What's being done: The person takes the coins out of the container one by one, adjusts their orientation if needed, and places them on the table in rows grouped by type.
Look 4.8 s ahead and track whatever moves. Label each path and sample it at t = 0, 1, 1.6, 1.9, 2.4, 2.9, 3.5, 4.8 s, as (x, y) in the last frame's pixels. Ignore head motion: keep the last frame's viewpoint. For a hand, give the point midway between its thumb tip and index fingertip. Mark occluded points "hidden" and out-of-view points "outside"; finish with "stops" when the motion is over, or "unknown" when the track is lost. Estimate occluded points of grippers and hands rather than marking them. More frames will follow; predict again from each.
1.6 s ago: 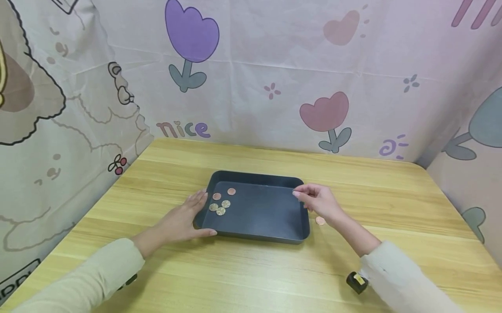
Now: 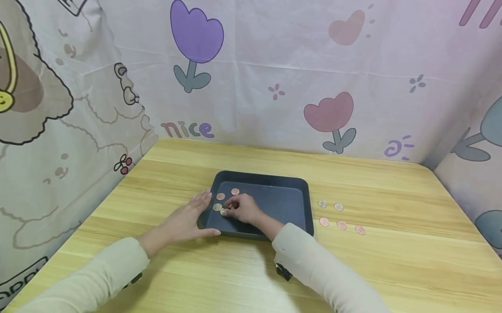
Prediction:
gold coin: (224, 211) (227, 215) (239, 211) (250, 206) (268, 199) (287, 194) (318, 194) (356, 208)
right hand: (217, 212) (221, 217) (235, 212) (244, 209) (264, 200) (285, 195) (317, 195) (357, 212)

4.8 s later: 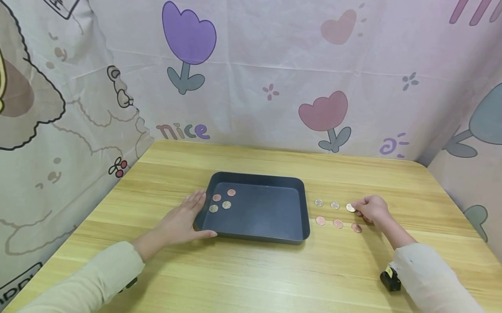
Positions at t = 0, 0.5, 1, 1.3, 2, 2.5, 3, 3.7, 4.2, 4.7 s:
right hand: (353, 211) (352, 207) (342, 189) (329, 187) (288, 187) (261, 193) (240, 194) (221, 199) (219, 205) (220, 207)

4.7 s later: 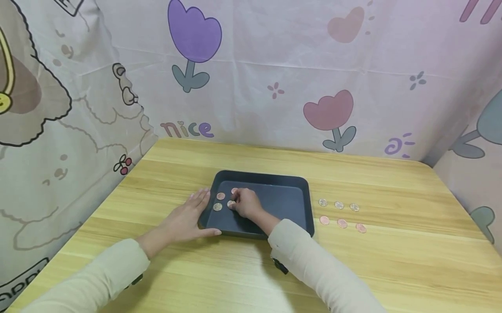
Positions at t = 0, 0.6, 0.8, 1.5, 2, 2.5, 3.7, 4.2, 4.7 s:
gold coin: (231, 204) (235, 207) (239, 208) (256, 204) (265, 199) (281, 194) (335, 200) (360, 206) (370, 209)
right hand: (225, 205) (232, 208) (237, 208) (253, 205) (263, 201) (279, 196) (334, 202) (359, 211) (371, 215)

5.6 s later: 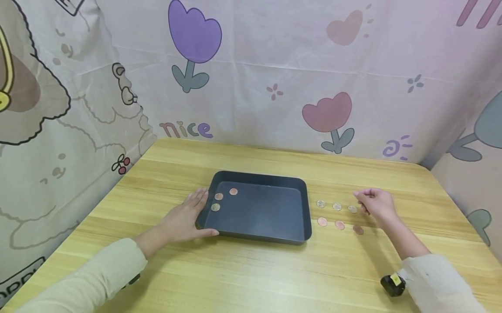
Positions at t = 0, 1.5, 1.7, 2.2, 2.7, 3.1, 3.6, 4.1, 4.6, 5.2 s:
copper coin: (233, 191) (233, 191) (233, 191) (233, 191) (233, 191) (233, 191) (233, 191) (234, 194) (237, 196) (244, 197)
right hand: (353, 197) (271, 180) (262, 180) (239, 180) (229, 180) (226, 185) (226, 190) (227, 195) (232, 198) (241, 198)

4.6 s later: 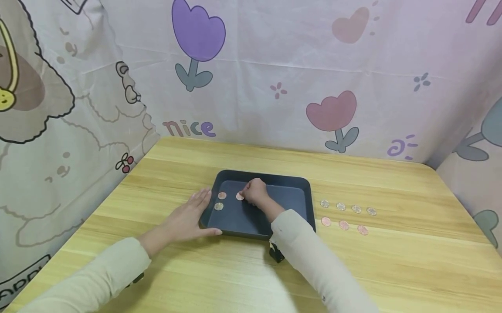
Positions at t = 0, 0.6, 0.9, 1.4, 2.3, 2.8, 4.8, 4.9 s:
copper coin: (240, 196) (247, 197) (252, 195) (265, 193) (306, 200) (332, 207) (380, 233) (380, 233)
right hand: (235, 197) (244, 197) (249, 196) (264, 194) (306, 203) (333, 210) (378, 228) (375, 224)

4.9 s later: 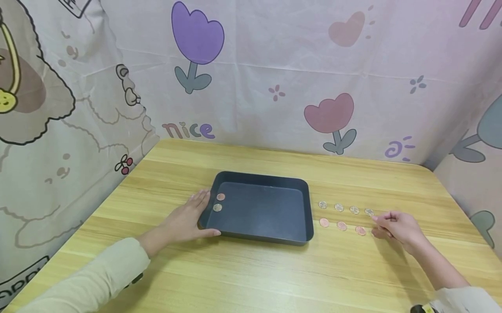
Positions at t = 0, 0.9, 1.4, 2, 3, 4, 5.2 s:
gold coin: (217, 208) (217, 208) (217, 208) (217, 208) (218, 207) (223, 208) (271, 200)
right hand: (373, 225) (308, 192) (269, 192) (228, 192) (211, 207) (219, 208) (271, 201)

